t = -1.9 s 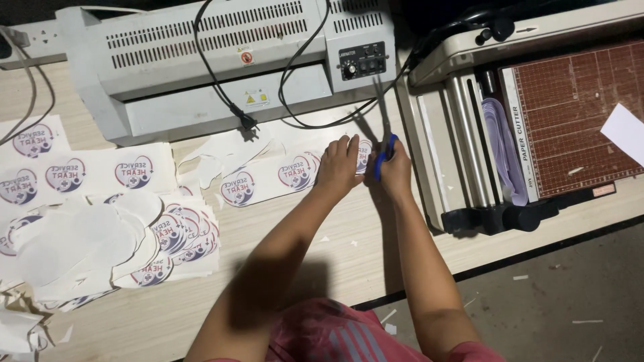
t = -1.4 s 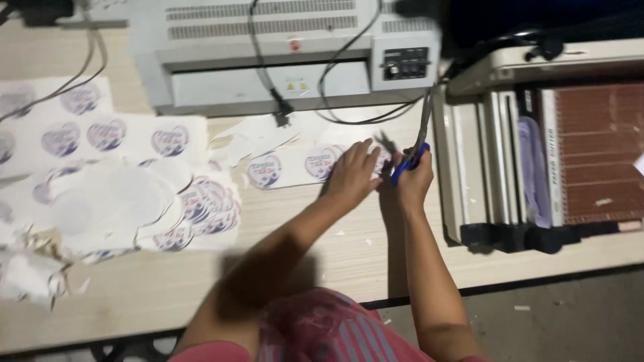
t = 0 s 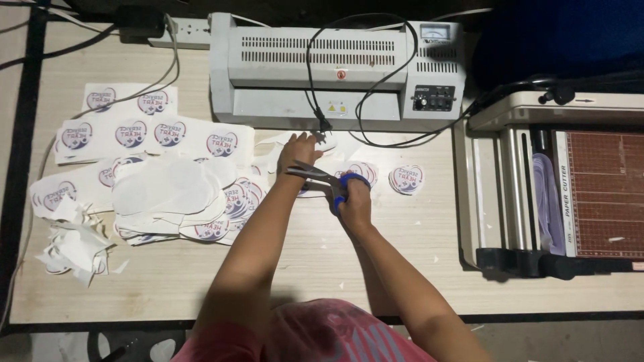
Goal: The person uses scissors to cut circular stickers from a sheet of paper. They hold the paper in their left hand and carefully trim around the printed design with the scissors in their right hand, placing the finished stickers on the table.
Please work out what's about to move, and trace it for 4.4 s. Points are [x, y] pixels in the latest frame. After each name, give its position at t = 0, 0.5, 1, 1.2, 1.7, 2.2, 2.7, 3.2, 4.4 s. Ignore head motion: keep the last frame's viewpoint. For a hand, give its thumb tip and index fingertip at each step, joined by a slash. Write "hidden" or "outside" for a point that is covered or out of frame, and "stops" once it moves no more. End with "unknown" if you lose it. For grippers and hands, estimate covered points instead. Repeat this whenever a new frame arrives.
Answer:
blue-handled scissors: [330, 181] [342, 172] [368, 120] [363, 98] [304, 180] [296, 179] [315, 176] [342, 171] [322, 161]
round heart-logo sticker: hidden [275, 125] [303, 138] [304, 143] [272, 124] [266, 124] [279, 123] [293, 124] [304, 123]
left hand: [320, 154]/[312, 138] [267, 140]/[267, 138] [295, 149]/[297, 143] [296, 151]/[296, 149] [271, 137]/[272, 135] [268, 137]/[271, 134] [275, 135]/[277, 134] [288, 135]/[289, 137] [298, 134]/[299, 136]
right hand: [343, 196]/[345, 176] [341, 186]/[343, 173] [344, 136]/[352, 130] [341, 127]/[348, 117] [303, 217]/[293, 197] [291, 214]/[289, 199] [307, 209]/[315, 198] [336, 209]/[350, 195] [318, 193]/[318, 188]

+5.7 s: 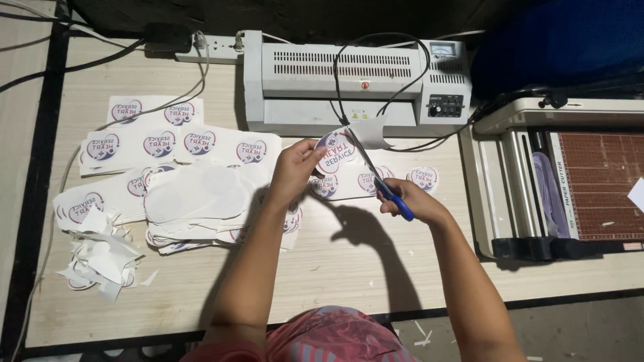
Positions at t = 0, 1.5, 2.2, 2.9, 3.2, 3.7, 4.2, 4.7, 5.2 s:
blue-handled scissors: [376, 175] [374, 174] [363, 176] [363, 185] [364, 186] [364, 186] [363, 184] [367, 183] [370, 179]
round heart-logo sticker: [337, 151] [331, 156] [331, 144] [335, 158] [335, 158] [332, 159] [335, 164] [332, 168] [325, 163]
left hand: [324, 149]/[330, 150] [325, 147]/[327, 153] [330, 150]/[334, 148] [330, 162]/[330, 159] [329, 162]/[327, 159] [322, 158]/[325, 155] [328, 164]/[330, 158] [326, 163]/[330, 161] [318, 153]/[321, 149]
right hand: [377, 212]/[382, 200] [376, 209]/[384, 199] [360, 206]/[363, 203] [376, 217]/[360, 210] [374, 217]/[362, 207] [365, 219]/[367, 210] [365, 216]/[363, 207] [375, 220]/[374, 207] [375, 215]/[380, 203]

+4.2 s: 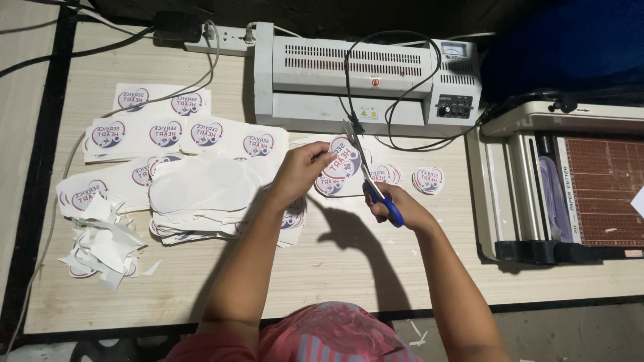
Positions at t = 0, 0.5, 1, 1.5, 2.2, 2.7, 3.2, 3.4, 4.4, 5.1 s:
blue-handled scissors: [369, 179] [373, 178] [375, 174] [374, 174] [374, 175] [424, 155] [450, 175] [447, 177] [374, 181] [382, 183]
round heart-logo sticker: [342, 158] [338, 161] [332, 156] [334, 150] [330, 152] [397, 169] [446, 186] [444, 186] [439, 184] [439, 184]
left hand: [335, 157]/[337, 151] [333, 156]/[337, 154] [326, 146]/[328, 142] [332, 157]/[334, 152] [326, 159]/[327, 157] [386, 173]/[383, 159] [430, 192]/[429, 184] [426, 192]/[428, 185] [339, 200]/[329, 177] [333, 183]/[325, 187]
right hand: [370, 211]/[368, 202] [380, 215]/[378, 203] [379, 210]/[385, 199] [378, 208]/[378, 200] [375, 208]/[385, 201] [399, 161]/[405, 161] [445, 192]/[453, 184] [444, 196]/[452, 185] [378, 198]/[380, 188] [381, 199]/[387, 181]

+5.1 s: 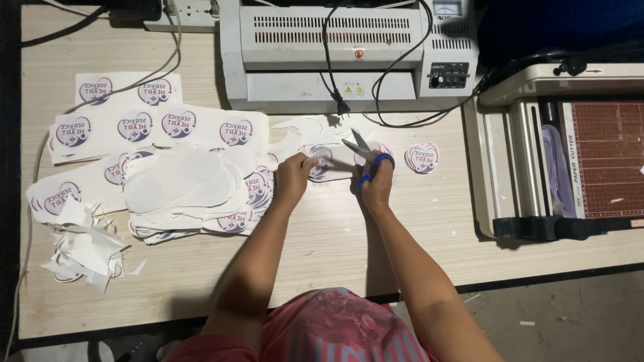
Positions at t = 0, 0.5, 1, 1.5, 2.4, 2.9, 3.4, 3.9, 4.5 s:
blue-handled scissors: [368, 157] [364, 155] [377, 160] [338, 169] [344, 164] [354, 162] [354, 164] [354, 157] [392, 127]
round heart-logo sticker: [319, 164] [319, 162] [300, 137] [321, 124] [324, 121] [328, 132] [322, 139] [313, 136] [333, 142]
white paper strip with heart logo: [354, 164] [354, 162] [338, 110] [366, 74] [377, 83] [392, 108] [362, 150] [332, 191] [332, 191]
left hand: [316, 161]/[308, 166] [311, 156]/[305, 156] [287, 142]/[288, 140] [307, 134]/[306, 133] [308, 128]/[310, 123] [312, 133]/[317, 129] [309, 132]/[312, 128] [298, 133]/[300, 127] [340, 151]/[336, 145]
right hand: [368, 174]/[373, 155] [365, 174]/[371, 155] [354, 170]/[373, 159] [342, 204]/[322, 186] [333, 195]/[335, 191] [353, 196]/[345, 185] [356, 198]/[352, 191] [350, 184]/[355, 183] [359, 148]/[367, 144]

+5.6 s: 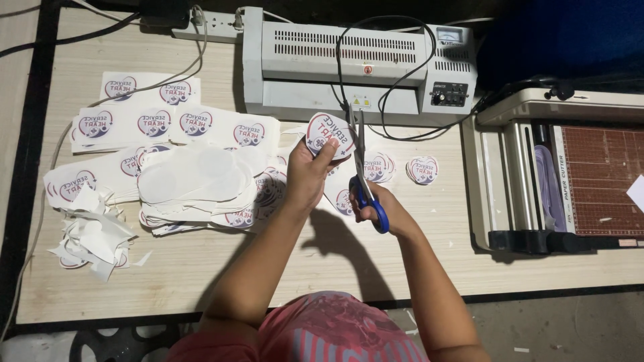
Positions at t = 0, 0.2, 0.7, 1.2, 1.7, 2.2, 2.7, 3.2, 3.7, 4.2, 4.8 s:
blue-handled scissors: [361, 176] [364, 175] [366, 173] [371, 173] [360, 175] [361, 174] [362, 174] [363, 174] [359, 172] [358, 172] [375, 153]
round heart-logo sticker: [330, 136] [330, 135] [328, 136] [325, 139] [331, 136] [331, 137] [333, 137] [333, 137] [337, 142] [341, 145] [339, 151]
left hand: [333, 141]/[336, 132] [332, 139]/[336, 132] [331, 140]/[335, 133] [327, 142]/[329, 131] [334, 144]/[334, 141] [335, 145]/[335, 138] [336, 146]/[337, 138] [334, 145]/[336, 139] [341, 149]/[344, 142] [344, 151]/[348, 143] [330, 155]/[325, 128]
right hand: [370, 215]/[352, 198] [370, 214]/[360, 198] [366, 213]/[365, 196] [371, 212]/[373, 200] [375, 215]/[354, 198] [369, 212]/[358, 198] [376, 216]/[358, 197] [371, 216]/[361, 196] [370, 212]/[352, 200] [372, 208]/[346, 201] [354, 184]/[358, 182]

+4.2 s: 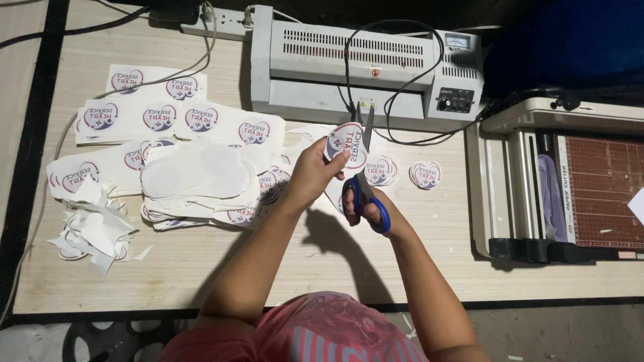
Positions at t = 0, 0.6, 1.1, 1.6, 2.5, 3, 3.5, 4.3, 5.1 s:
blue-handled scissors: [362, 173] [379, 155] [402, 145] [364, 177] [361, 177] [361, 179] [360, 178] [360, 175] [366, 174]
round heart-logo sticker: [346, 146] [344, 152] [356, 151] [334, 147] [333, 146] [331, 138] [338, 138] [338, 136] [339, 141]
left hand: [349, 152]/[353, 144] [334, 155]/[331, 128] [350, 155]/[345, 146] [337, 141]/[341, 134] [337, 141]/[340, 131] [334, 138]/[339, 134] [339, 138]/[343, 141] [337, 134]/[342, 135] [340, 139]/[346, 140]
right hand: [375, 209]/[349, 202] [358, 185]/[361, 184] [368, 166]/[371, 165] [374, 216]/[351, 200] [368, 216]/[356, 204] [359, 219]/[359, 207] [362, 219]/[346, 202] [352, 207]/[352, 200] [361, 206]/[362, 200]

